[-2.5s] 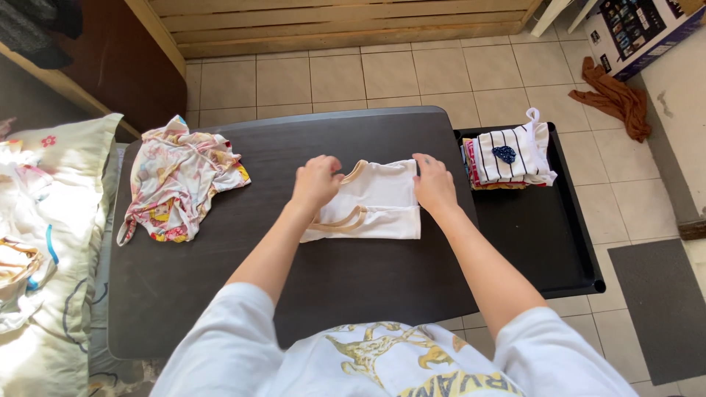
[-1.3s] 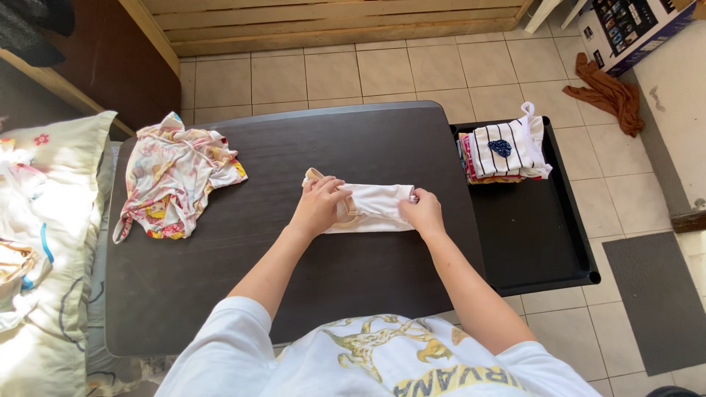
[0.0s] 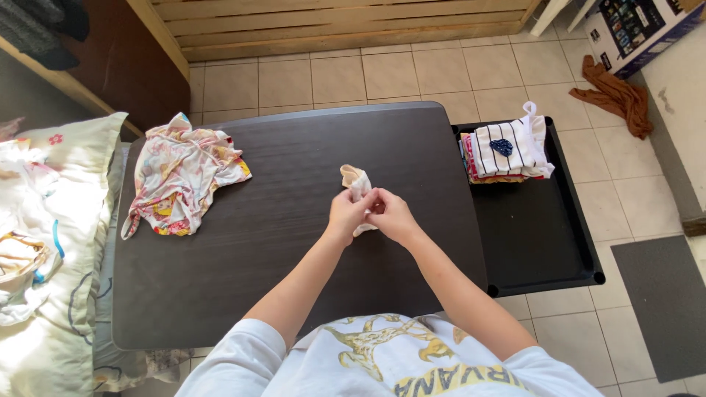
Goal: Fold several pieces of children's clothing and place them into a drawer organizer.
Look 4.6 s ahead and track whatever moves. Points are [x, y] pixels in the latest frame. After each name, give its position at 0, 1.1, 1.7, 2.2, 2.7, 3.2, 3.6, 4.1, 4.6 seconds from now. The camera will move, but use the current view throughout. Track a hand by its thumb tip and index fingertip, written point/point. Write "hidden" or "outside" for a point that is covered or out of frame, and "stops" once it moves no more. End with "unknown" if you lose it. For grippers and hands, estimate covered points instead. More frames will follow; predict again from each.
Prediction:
white top with beige trim: [357, 190] [511, 125] [514, 128] [518, 143] stops
Barbie print strappy top: [183, 176] [183, 176] [183, 176] [183, 176] [183, 176] [217, 164] [271, 191] [338, 198] [333, 191]
left hand: [373, 190]/[372, 193] [493, 139]/[474, 125] [493, 148]/[471, 126] [383, 147]/[375, 139] [229, 203]/[195, 197] [260, 182]/[253, 172] [311, 212]/[302, 193] [296, 189]/[310, 183] [275, 185]/[291, 174]
right hand: [365, 212]/[366, 198] [521, 130]/[528, 117] [523, 135]/[560, 105] [441, 153]/[439, 147] [364, 189]/[360, 185] [332, 190]/[327, 186] [326, 185]/[321, 184] [354, 191]/[359, 179] [363, 174]/[344, 179]

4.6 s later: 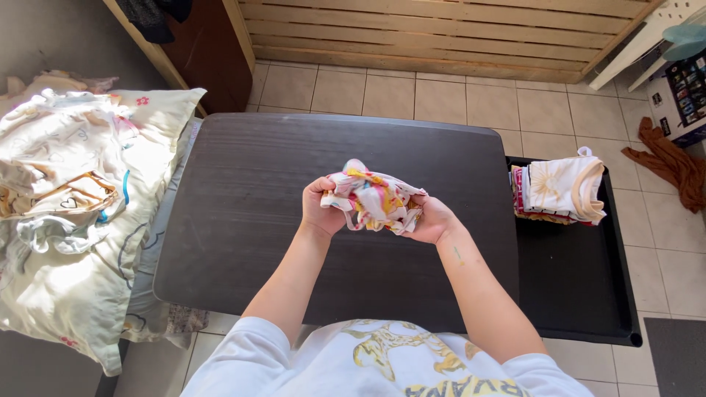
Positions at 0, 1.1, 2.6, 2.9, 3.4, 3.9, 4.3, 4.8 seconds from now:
Barbie print strappy top: [375, 201] [380, 192] [380, 235] [417, 239] [446, 188] [445, 190] [441, 183] [439, 184]
left hand: [331, 184]/[347, 175] [324, 230]/[336, 184] [423, 186]/[428, 179] [442, 210]/[442, 213] [385, 139]/[385, 147] [433, 199]/[409, 193] [369, 167]/[368, 164] [366, 180]/[368, 166]
right hand: [412, 190]/[392, 190] [419, 213]/[426, 195] [437, 214]/[431, 210] [473, 197]/[472, 201] [512, 157]/[514, 156] [482, 148]/[479, 149] [505, 144]/[503, 145] [496, 142]/[494, 145]

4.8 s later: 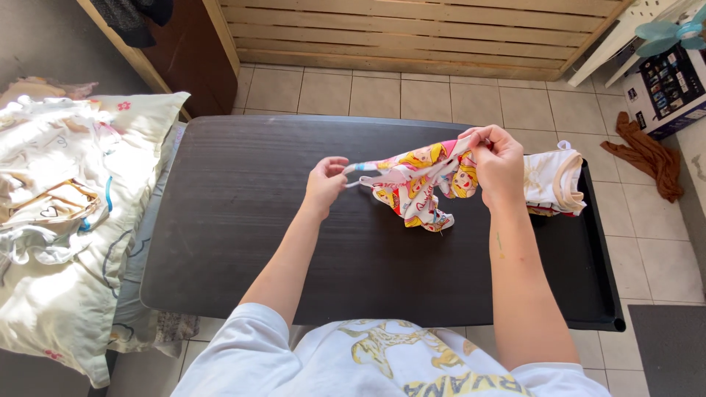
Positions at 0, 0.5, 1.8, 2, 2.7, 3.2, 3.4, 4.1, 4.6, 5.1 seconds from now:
Barbie print strappy top: [422, 183] [425, 189] [369, 215] [368, 206] [374, 203] [374, 203] [372, 199] [379, 216] [380, 221] [355, 223]
left hand: [350, 182]/[352, 167] [401, 179]/[397, 165] [323, 254]/[326, 251] [323, 242]/[321, 238] [344, 202]/[340, 192] [349, 178]/[352, 164] [345, 177]/[346, 170] [362, 225]/[362, 209] [376, 233]/[374, 204] [351, 202]/[355, 200]
right hand: [473, 140]/[471, 143] [453, 147]/[446, 146] [416, 267]/[408, 256] [411, 225]/[413, 213] [425, 179]/[433, 162] [399, 173]/[387, 153] [415, 167]/[411, 158] [415, 198]/[435, 185] [397, 207]/[403, 197] [374, 197]/[370, 189]

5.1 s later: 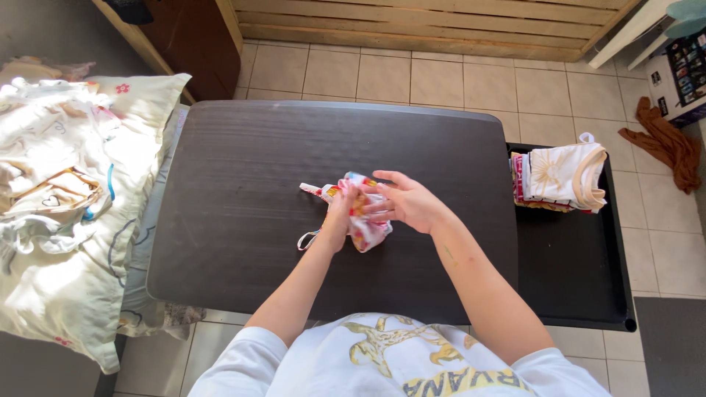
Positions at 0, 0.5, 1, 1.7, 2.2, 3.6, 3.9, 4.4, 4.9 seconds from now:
Barbie print strappy top: [362, 212] [338, 208] [361, 170] [564, 175] [568, 167] [564, 166] [575, 170] stops
left hand: [358, 189]/[362, 187] [317, 201]/[295, 180] [350, 171]/[356, 175] [559, 160]/[560, 160] [548, 167]/[534, 147] [544, 173]/[531, 144] [509, 150]/[498, 137] [289, 196]/[272, 182] [113, 262]/[99, 256]
right hand: [382, 185]/[378, 177] [354, 213]/[375, 196] [354, 200]/[352, 184] [614, 177]/[604, 160] [602, 168]/[618, 147] [561, 160]/[573, 140] [547, 148]/[555, 135] [351, 181]/[348, 171] [164, 227]/[166, 214]

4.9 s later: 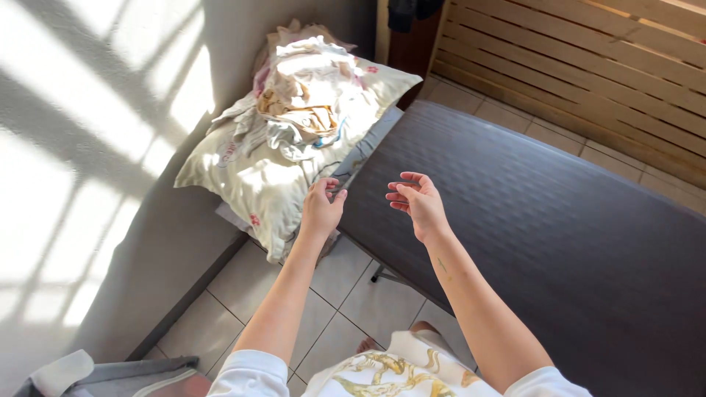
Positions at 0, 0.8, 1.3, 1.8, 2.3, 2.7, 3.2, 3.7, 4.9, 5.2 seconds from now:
bundle of pastel children's clothes: [307, 94] [307, 94] [313, 86] [323, 82] [327, 77] [342, 51] [416, 97] [430, 156] stops
beige heart print camisole: [300, 114] [300, 114] [309, 109] [322, 106] [321, 97] [332, 92] [390, 117] [411, 166] [502, 207] [512, 223]
left hand: [344, 192]/[335, 183] [286, 122]/[262, 121] [298, 84]/[286, 98] [320, 82]/[300, 84] [319, 71]/[311, 82] [341, 62]/[331, 42] [395, 87]/[403, 89] [412, 142]/[403, 133] [497, 171]/[507, 182] [514, 185]/[517, 211]
right hand: [401, 183]/[402, 175] [333, 109]/[357, 103] [332, 95]/[351, 102] [349, 93]/[345, 101] [339, 81]/[346, 94] [360, 82]/[355, 86] [419, 88]/[445, 101] [410, 182]/[475, 159] [519, 225]/[526, 223] [577, 213]/[560, 207]

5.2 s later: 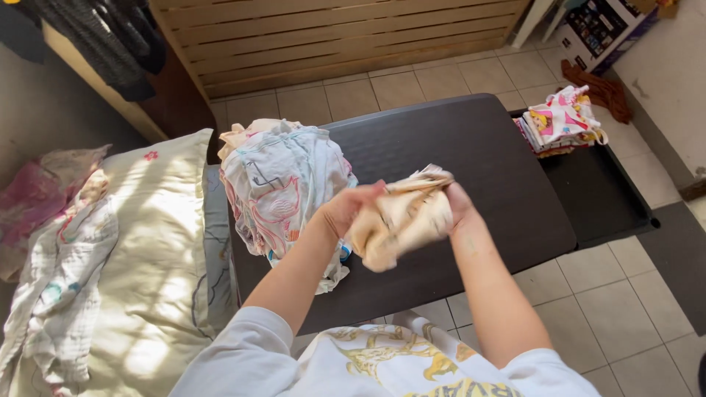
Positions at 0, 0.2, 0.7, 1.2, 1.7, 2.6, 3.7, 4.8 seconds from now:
beige heart print camisole: [403, 218] [429, 193] [442, 171] [505, 115] [490, 104] [468, 132] [464, 118] [476, 143]
left hand: [378, 187]/[398, 204] [384, 244]/[379, 237] [407, 189]/[396, 176] [447, 116]/[440, 106] [492, 74]/[490, 52] [402, 115]/[399, 106] [396, 102]/[391, 93] [439, 176]/[438, 170]
right hand: [432, 166]/[419, 171] [460, 154]/[450, 162] [477, 186]/[480, 155] [564, 58]/[564, 67] [497, 165]/[493, 175] [526, 81]/[524, 79] [532, 80]/[535, 74] [518, 141]/[516, 133]

